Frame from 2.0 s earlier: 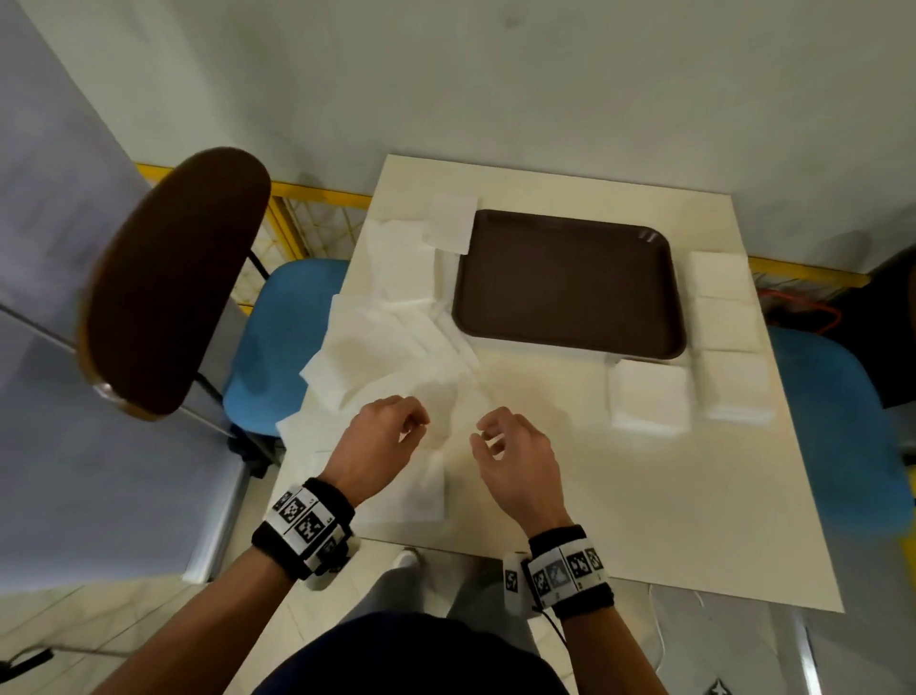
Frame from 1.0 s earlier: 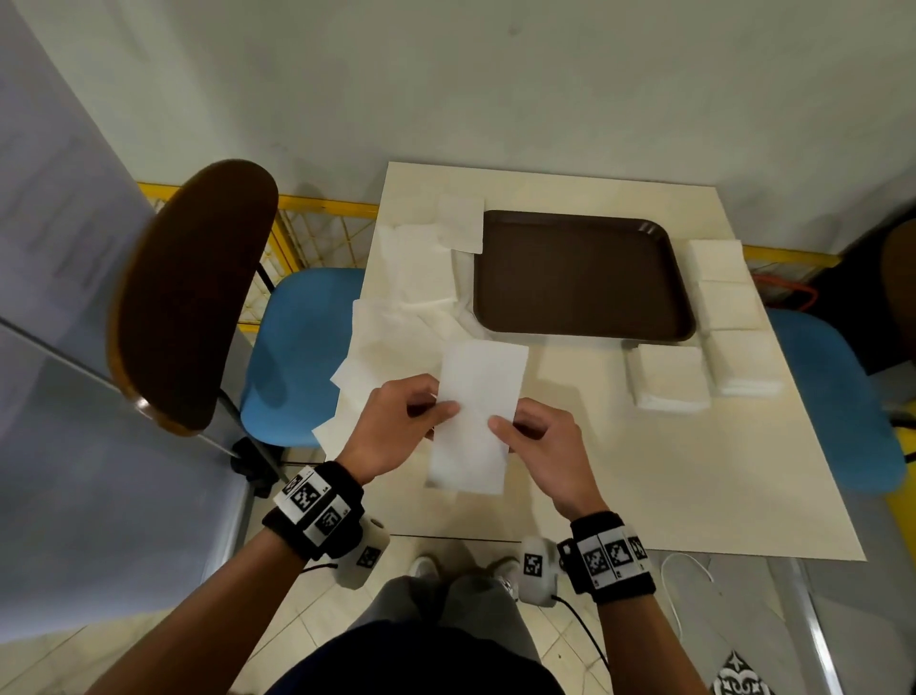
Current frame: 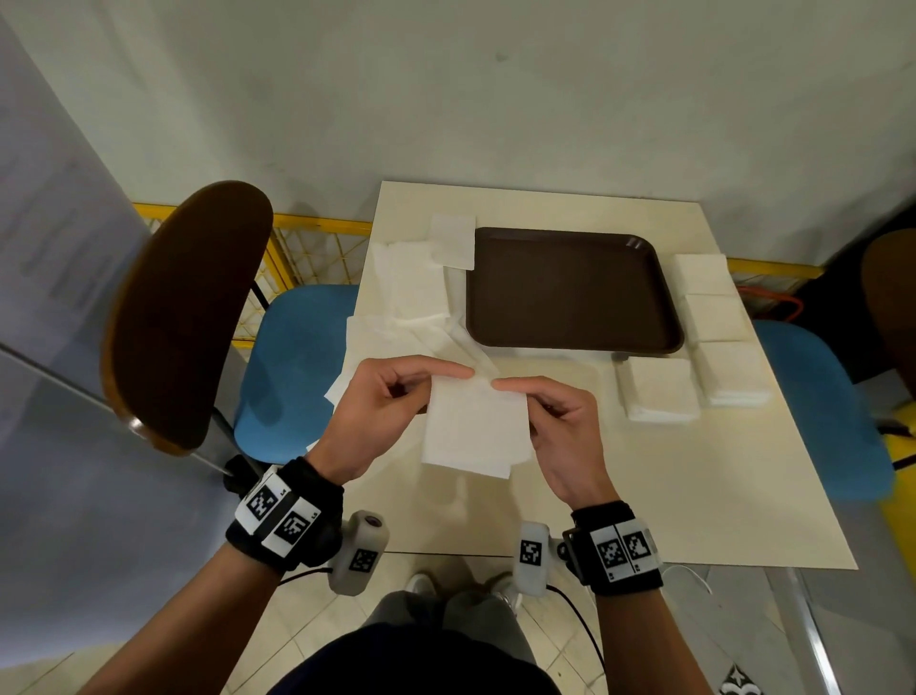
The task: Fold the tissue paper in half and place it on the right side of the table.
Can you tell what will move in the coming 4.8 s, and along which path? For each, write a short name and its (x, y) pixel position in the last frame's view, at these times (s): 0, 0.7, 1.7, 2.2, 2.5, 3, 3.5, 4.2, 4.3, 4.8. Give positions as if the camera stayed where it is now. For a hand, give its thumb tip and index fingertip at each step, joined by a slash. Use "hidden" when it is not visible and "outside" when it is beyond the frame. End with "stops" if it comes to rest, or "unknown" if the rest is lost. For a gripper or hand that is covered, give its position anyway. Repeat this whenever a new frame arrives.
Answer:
white tissue paper: (477, 424) (462, 414) (632, 392) (708, 366) (683, 369) (658, 387) stops
white tissue paper: (348, 378) (348, 378) (348, 378) (348, 378) (348, 378) (348, 378) (348, 378) (348, 378) (381, 389) (402, 412)
left hand: (436, 381)/(460, 370) (434, 361)/(444, 375) (607, 359)/(612, 364) (688, 332)/(662, 336) (657, 365)/(648, 347) (644, 385)/(643, 371) (600, 365)/(600, 360) (368, 388)/(343, 370) (371, 389)/(346, 369) (395, 393)/(380, 394)
right hand: (516, 396)/(501, 384) (531, 391)/(499, 392) (664, 378)/(669, 388) (723, 369)/(744, 373) (704, 370)/(712, 368) (697, 395)/(684, 376) (646, 371)/(644, 359) (407, 418)/(407, 404) (398, 417)/(398, 402) (420, 405)/(410, 398)

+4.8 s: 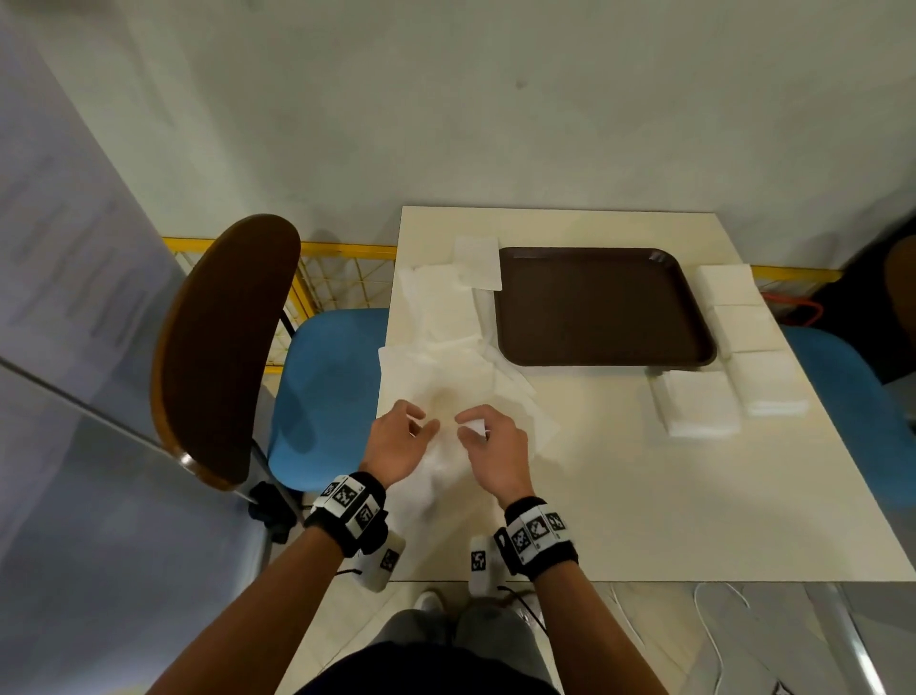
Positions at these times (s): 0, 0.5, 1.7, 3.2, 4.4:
white tissue paper: (445, 437) (470, 395) (485, 380) (578, 431) (700, 397)
left hand: (438, 418)/(422, 419) (414, 379)/(429, 324) (459, 365)/(491, 362) (588, 389)/(586, 393) (675, 356)/(673, 366)
right hand: (464, 429)/(454, 423) (496, 406)/(491, 391) (504, 369)/(513, 366) (597, 397)/(602, 413) (736, 386)/(739, 390)

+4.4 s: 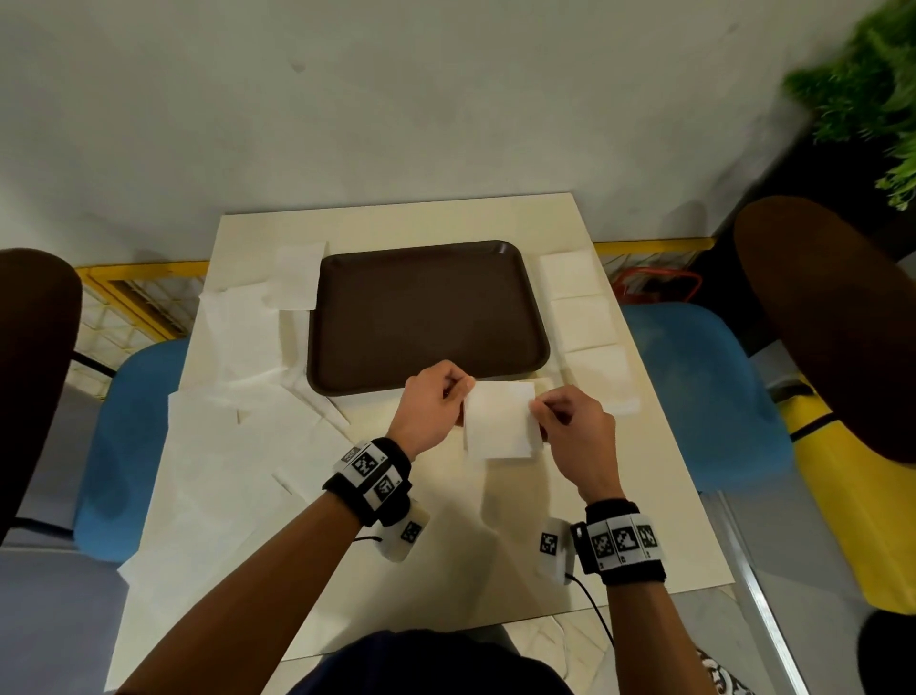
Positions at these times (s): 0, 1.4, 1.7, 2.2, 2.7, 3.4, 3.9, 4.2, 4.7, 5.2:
white tissue paper: hidden (272, 478) (272, 478) (259, 490) (259, 502) (236, 431) (232, 463) (220, 472) (198, 478) (185, 490)
left hand: (469, 376)/(469, 388) (222, 489)/(203, 473) (222, 523)/(186, 492) (184, 515)/(209, 481) (212, 473)/(212, 467) (179, 441)/(187, 442) (161, 445)/(182, 427) (144, 447)/(167, 430) (128, 448)/(171, 443) (178, 457)/(173, 427)
right hand: (536, 402)/(535, 408) (277, 463)/(291, 443) (246, 503)/(271, 462) (266, 501)/(272, 465) (248, 514)/(272, 459) (244, 433)/(237, 423) (250, 442)/(226, 428) (256, 433)/(226, 435) (235, 440)/(203, 436) (210, 442)/(226, 417)

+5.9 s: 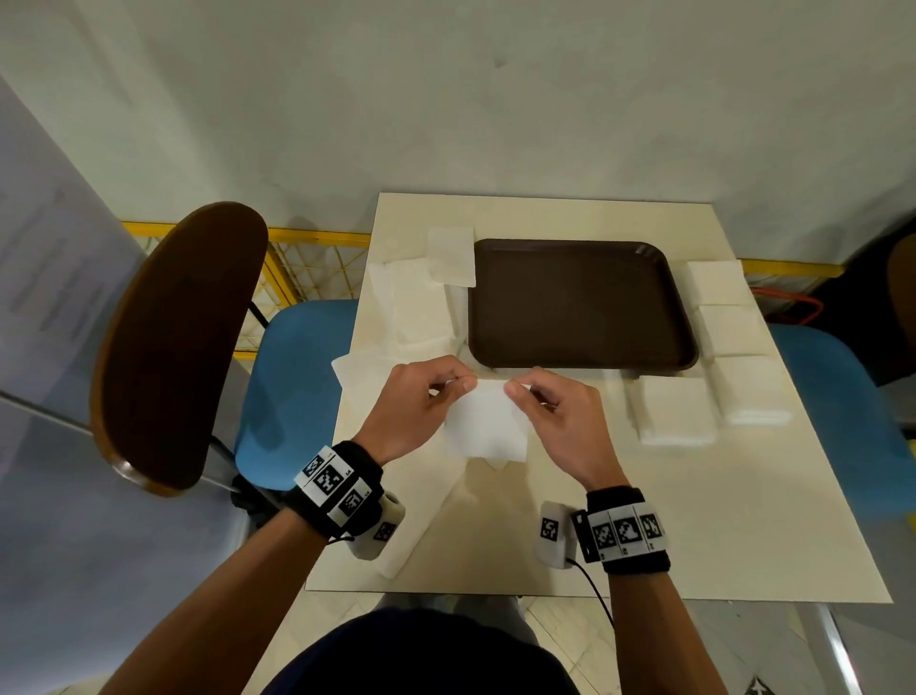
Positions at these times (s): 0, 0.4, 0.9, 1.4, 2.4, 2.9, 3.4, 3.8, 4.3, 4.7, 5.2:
white tissue paper: (487, 421) (528, 408) (576, 404) (585, 406) stops
white tissue paper: (421, 509) (421, 509) (421, 509) (421, 509) (423, 436) (431, 385) (441, 394) (439, 391) (461, 405) (503, 419) (568, 404)
left hand: (468, 380)/(471, 390) (510, 377)/(512, 385) (478, 383)/(479, 387) (419, 428)/(421, 430) (410, 435)/(409, 442) (397, 373)/(379, 404) (375, 354)/(417, 354) (405, 346)/(407, 326) (445, 353)/(453, 367) (489, 361)/(491, 378) (539, 360)/(542, 377)
right hand: (512, 385)/(512, 399) (569, 379)/(571, 384) (612, 407)/(599, 396) (534, 423)/(536, 415) (443, 423)/(453, 418) (467, 383)/(457, 372) (496, 363)/(473, 356) (475, 368)/(473, 355) (471, 365)/(480, 379) (522, 383)/(526, 399) (588, 393)/(613, 394)

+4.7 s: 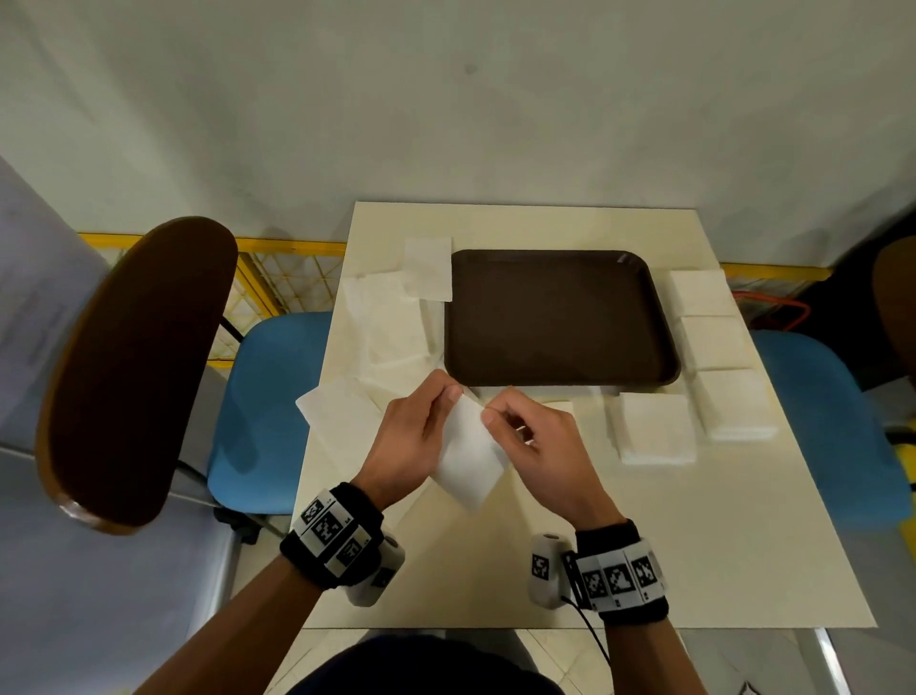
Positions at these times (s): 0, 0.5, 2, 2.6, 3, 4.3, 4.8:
white tissue paper: (469, 451) (542, 429) (579, 431) stops
white tissue paper: (473, 440) (473, 440) (473, 440) (450, 433) (414, 387) (437, 414) (454, 424)
left hand: (453, 391)/(456, 408) (511, 384)/(515, 401) (469, 471)/(452, 440) (453, 468)/(441, 416) (403, 393)/(412, 400) (379, 373)/(407, 387) (442, 389)/(441, 396)
right hand: (487, 414)/(493, 432) (562, 418)/(588, 418) (502, 431)/(511, 418) (469, 424)/(483, 414) (442, 386)/(444, 379) (485, 373)/(459, 383) (468, 392)/(471, 386)

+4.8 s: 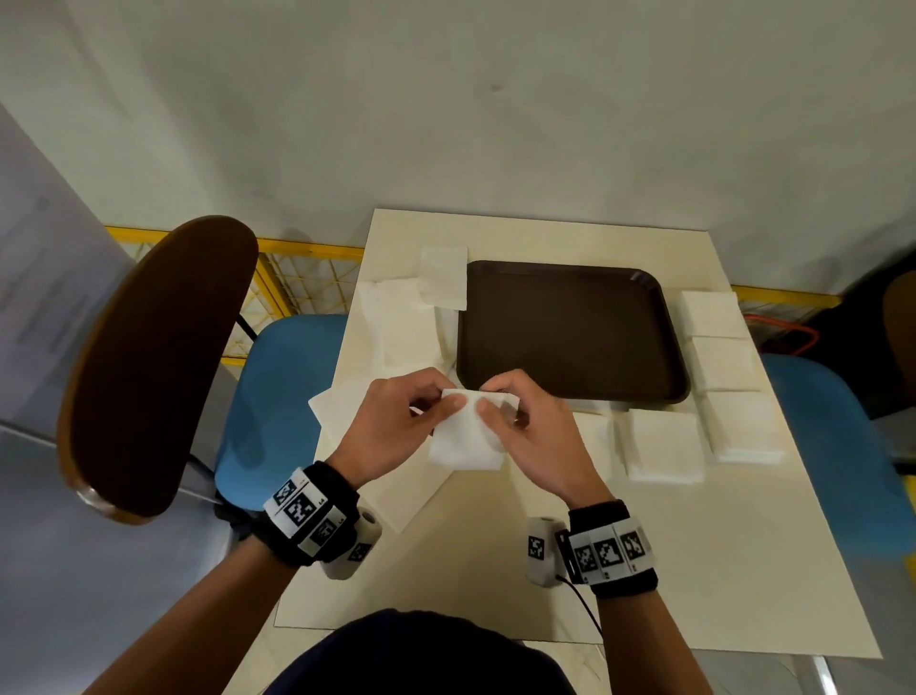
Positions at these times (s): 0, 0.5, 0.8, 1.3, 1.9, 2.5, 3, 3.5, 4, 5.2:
white tissue paper: (469, 431) (523, 441) (561, 431) (577, 441) (588, 441) stops
white tissue paper: hidden hidden (427, 438) (427, 438) (427, 438) (433, 452) (438, 472) (461, 420) (459, 402) (463, 428)
left hand: (459, 396)/(458, 403) (508, 390)/(509, 409) (546, 386)/(540, 412) (560, 429)/(551, 421) (492, 412)/(489, 411) (423, 460)/(401, 429) (430, 438)/(422, 438) (442, 408)/(443, 400) (442, 395)/(443, 374) (404, 393)/(439, 394)
right hand: (484, 400)/(487, 395) (554, 410)/(554, 427) (600, 410)/(615, 407) (603, 428)/(605, 425) (537, 422)/(541, 413) (440, 451)/(471, 425) (466, 437)/(473, 415) (484, 393)/(501, 379) (485, 394)/(480, 387) (497, 403)/(484, 403)

